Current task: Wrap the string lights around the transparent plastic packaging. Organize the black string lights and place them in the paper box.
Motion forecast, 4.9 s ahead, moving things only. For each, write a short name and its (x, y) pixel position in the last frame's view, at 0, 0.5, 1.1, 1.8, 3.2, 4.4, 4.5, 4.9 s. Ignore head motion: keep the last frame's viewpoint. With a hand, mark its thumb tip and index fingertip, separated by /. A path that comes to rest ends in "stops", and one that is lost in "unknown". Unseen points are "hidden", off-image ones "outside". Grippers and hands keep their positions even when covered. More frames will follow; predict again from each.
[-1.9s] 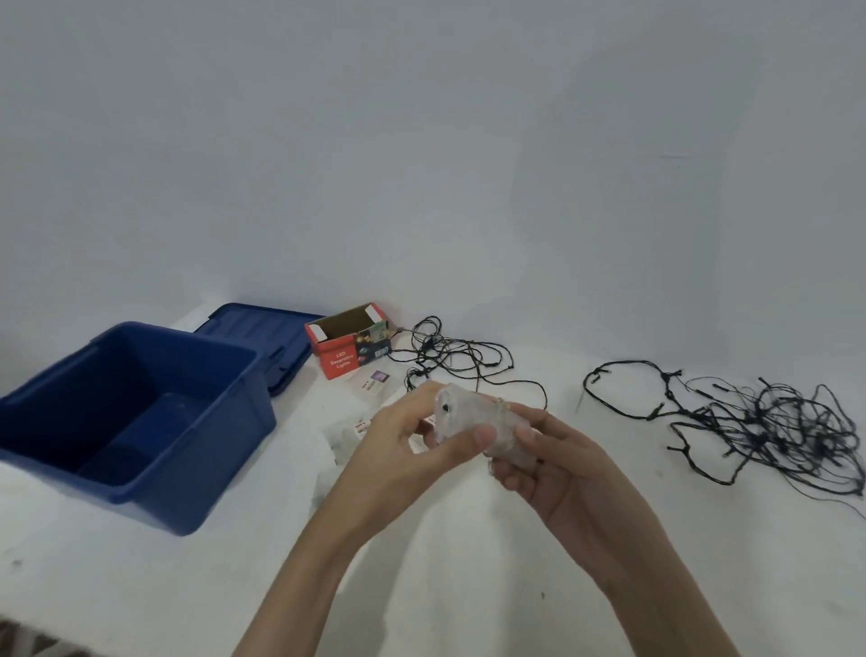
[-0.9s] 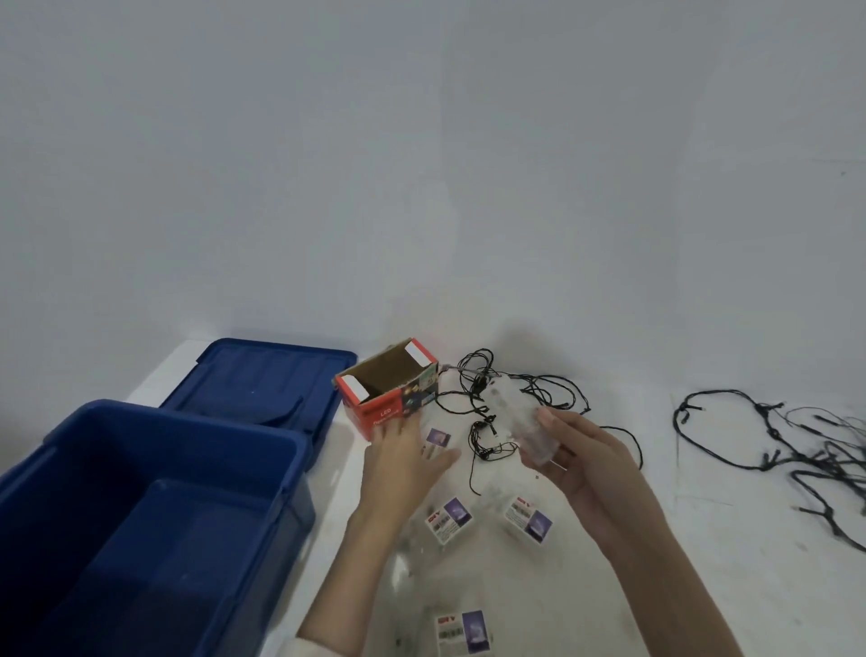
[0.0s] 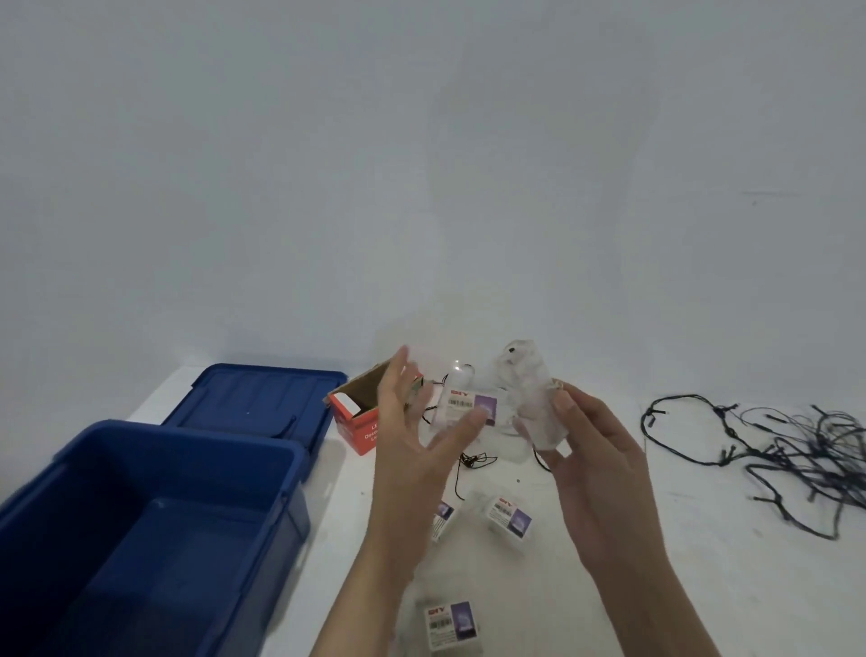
clear battery pack wrapped with string lights: (532, 394) (542, 396) (541, 383) (483, 399) (484, 418) (495, 440) (487, 438) hidden
transparent plastic package with purple label: (472, 412) (485, 420) (496, 404) (464, 417) (467, 419) (477, 441) (468, 439) (409, 451)
left hand: (490, 413)/(418, 340) (467, 398)/(460, 374) (468, 379)/(476, 350) (460, 379)/(452, 351) (474, 376)/(467, 378) (493, 465)/(494, 388) (480, 455)/(481, 389) (420, 455)/(405, 414)
right hand: (556, 403)/(542, 388) (568, 396)/(575, 386) (564, 388)/(570, 379) (517, 422)/(495, 391) (520, 424)/(506, 398) (496, 466)/(489, 367) (481, 465)/(473, 368) (458, 478)/(447, 419)

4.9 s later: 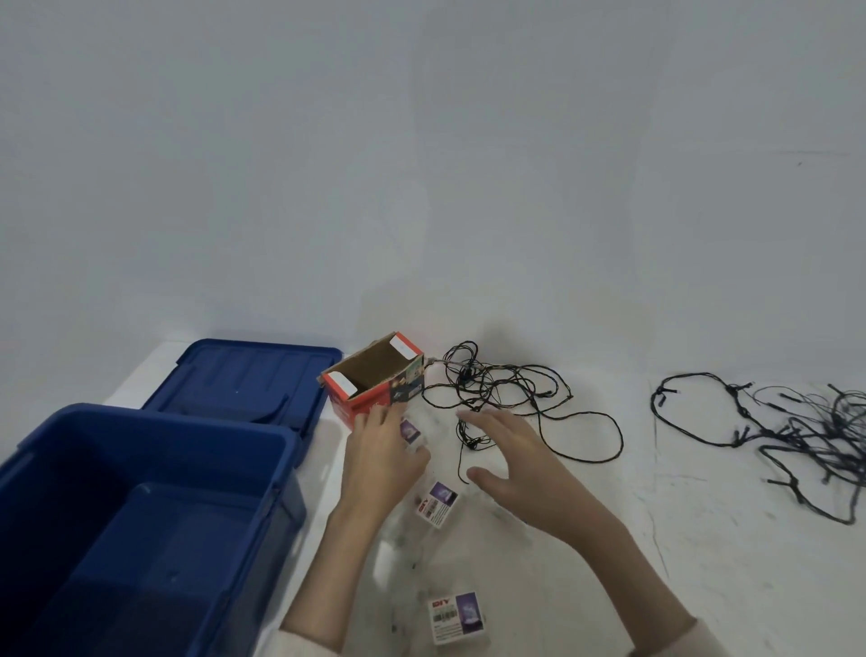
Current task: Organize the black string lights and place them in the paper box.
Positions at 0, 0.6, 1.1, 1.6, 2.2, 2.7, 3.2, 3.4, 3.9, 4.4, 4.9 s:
transparent plastic package with purple label: (410, 433) (401, 440) (393, 445) stops
thin knotted black light string: (503, 390) (493, 389) (632, 306) outside outside outside outside outside outside outside outside
left hand: (421, 438)/(405, 395) (455, 404)/(439, 371) (666, 285)/(585, 201) outside outside unknown
right hand: (464, 464)/(451, 402) (490, 412)/(481, 387) (667, 246)/(673, 254) outside unknown

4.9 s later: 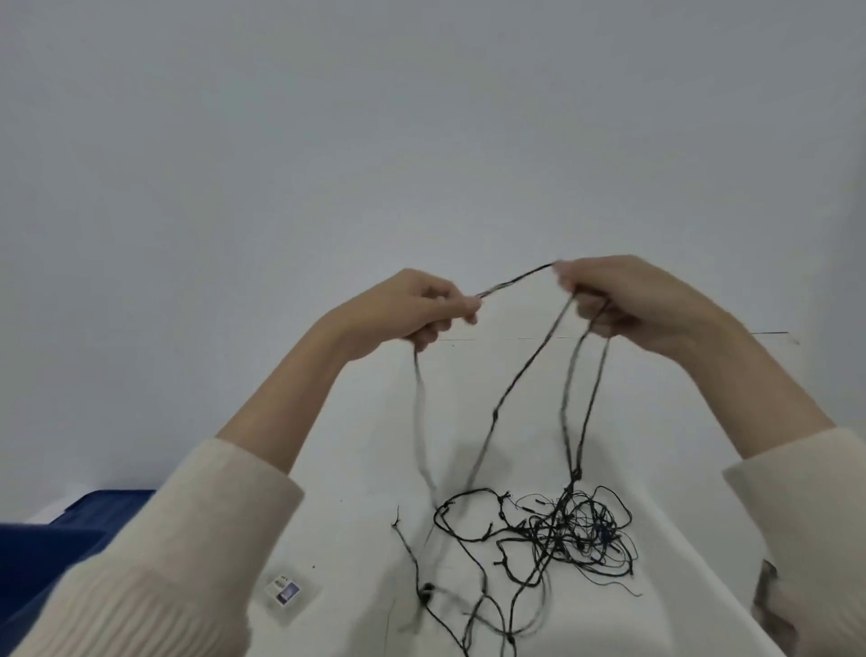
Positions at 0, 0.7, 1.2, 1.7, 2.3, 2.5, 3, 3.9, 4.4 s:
thin knotted black light string: (498, 413) (537, 435) (538, 422) (499, 435) (536, 640) (523, 651) (521, 645) (497, 445) (516, 367)
left hand: (483, 300)/(474, 325) (491, 284)/(489, 306) (431, 354)/(433, 371) (490, 307)/(474, 320) (416, 502)/(426, 500) (447, 510)/(479, 528) (440, 543)/(421, 546) (506, 392)/(536, 423) (528, 267)/(520, 298)
right hand: (550, 267)/(574, 289) (516, 265)/(542, 294) (599, 231)/(607, 252) (521, 278)/(544, 309) (541, 588)/(549, 605) (475, 577)/(464, 502) (502, 500)/(491, 514) (471, 324)/(464, 326) (547, 315)/(544, 321)

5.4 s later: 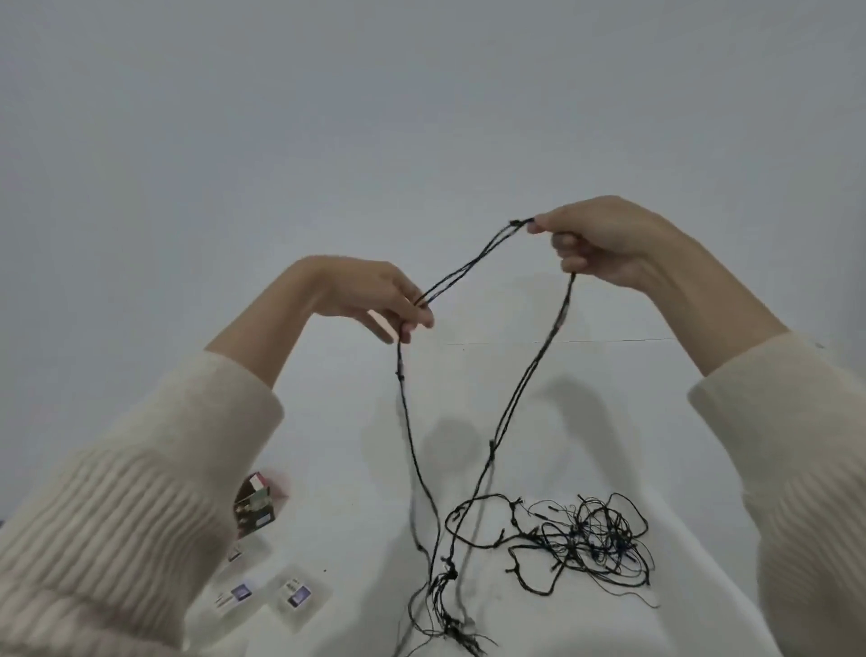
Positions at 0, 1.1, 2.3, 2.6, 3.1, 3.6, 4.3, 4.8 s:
thin knotted black light string: (494, 420) (458, 351) (438, 416) (442, 389) (431, 371) (331, 412) (255, 412) (270, 403)
left hand: (432, 317)/(434, 323) (491, 169)/(490, 172) (467, 264)/(464, 282) (398, 249)/(402, 262) (323, 376)/(332, 395) (342, 334)/(340, 321) (280, 400)/(279, 411) (274, 374)/(258, 386)
right hand: (532, 227)/(527, 238) (448, 116)/(440, 128) (390, 327)/(395, 305) (408, 372)/(395, 387) (435, 366)/(442, 386) (330, 363)/(313, 375) (283, 368)/(277, 382) (274, 410)/(265, 412)

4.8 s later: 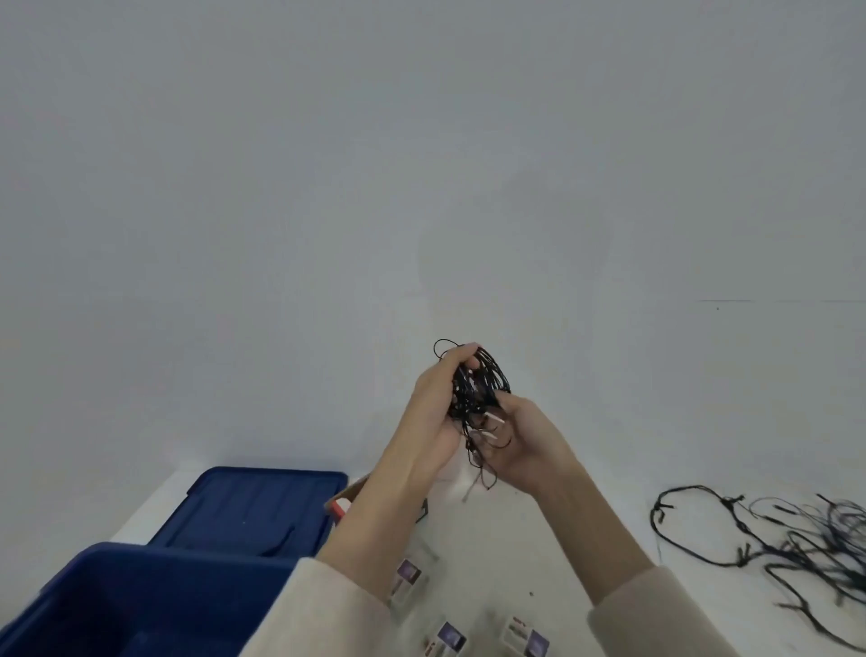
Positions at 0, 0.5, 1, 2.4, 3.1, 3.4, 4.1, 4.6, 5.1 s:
thin knotted black light string: (478, 390) (368, 401) (451, 415) outside outside outside outside outside (623, 556)
red paper box: (352, 504) (378, 511) (503, 481) outside outside outside outside outside (569, 559)
left hand: (480, 347)/(472, 369) (364, 357)/(355, 373) (454, 365)/(444, 387) outside outside outside outside outside/(799, 637) (637, 594)/(616, 506)
right hand: (473, 396)/(467, 402) (412, 497)/(390, 489) (534, 480)/(521, 474) outside outside outside outside outside/(848, 620) outside/(846, 596)

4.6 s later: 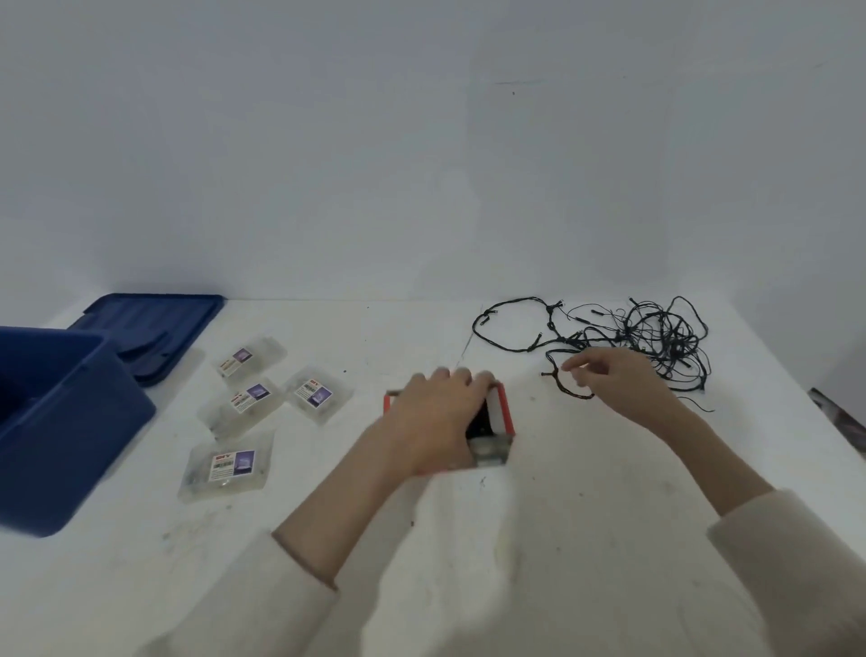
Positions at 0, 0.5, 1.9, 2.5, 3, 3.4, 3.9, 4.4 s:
thin knotted black light string: (479, 423) (409, 337) hidden hidden hidden hidden hidden hidden
red paper box: (453, 423) (385, 349) (385, 364) stops
black string lights with bulbs: (633, 341) (628, 350) (585, 340) (559, 348) (537, 346) (555, 370) (540, 362) (505, 324)
left hand: (506, 448)/(492, 373) (408, 361)/(416, 301) outside outside outside outside outside outside/(548, 29)
right hand: (577, 370)/(562, 371) (611, 371)/(595, 365) unknown

